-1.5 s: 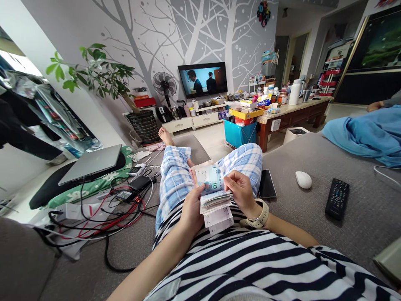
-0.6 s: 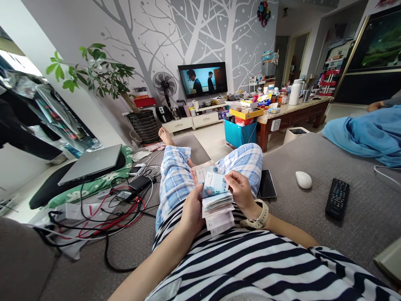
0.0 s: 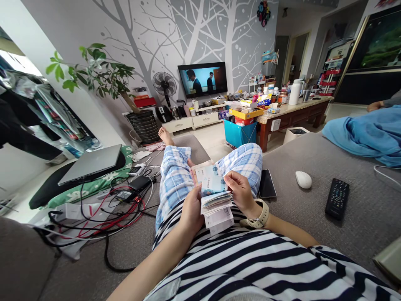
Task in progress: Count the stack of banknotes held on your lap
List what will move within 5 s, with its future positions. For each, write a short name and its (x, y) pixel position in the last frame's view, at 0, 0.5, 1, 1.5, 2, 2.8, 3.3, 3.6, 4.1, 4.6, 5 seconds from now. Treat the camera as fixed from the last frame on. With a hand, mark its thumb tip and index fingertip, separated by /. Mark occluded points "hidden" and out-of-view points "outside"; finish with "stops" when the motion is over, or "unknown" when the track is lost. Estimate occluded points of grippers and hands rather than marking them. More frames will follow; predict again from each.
left hand: (206, 185)/(206, 188) (206, 184)/(209, 183) (205, 185)/(209, 183) (206, 186)/(209, 182) (205, 185)/(210, 183) (208, 186)/(209, 185) (205, 184)/(210, 179) (205, 185)/(210, 179) (206, 185)/(210, 180) (206, 186)/(210, 181) (205, 185)/(209, 183)

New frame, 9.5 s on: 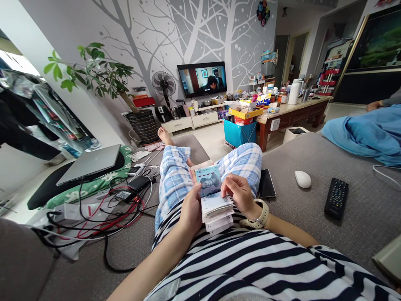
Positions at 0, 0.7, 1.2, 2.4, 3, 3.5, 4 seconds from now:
left hand: (204, 184)/(211, 179) (210, 188)/(210, 185) (204, 185)/(208, 182) (205, 187)/(207, 183) (206, 187)/(207, 186) (206, 187)/(206, 186) unknown
right hand: (225, 179)/(226, 194) (223, 176)/(229, 186) (224, 175)/(229, 187) (223, 177)/(225, 186) stops

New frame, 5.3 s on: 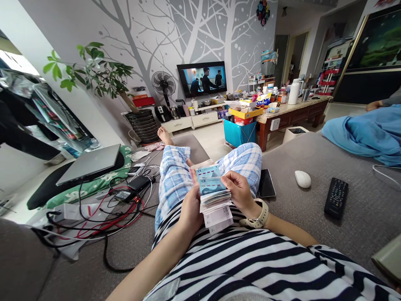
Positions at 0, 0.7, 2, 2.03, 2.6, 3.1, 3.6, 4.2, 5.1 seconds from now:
left hand: (206, 185)/(209, 182) (205, 187)/(206, 187) (206, 184)/(208, 182) (206, 184)/(207, 183) (208, 186)/(207, 186) (207, 185)/(207, 185) (203, 184)/(203, 190) unknown

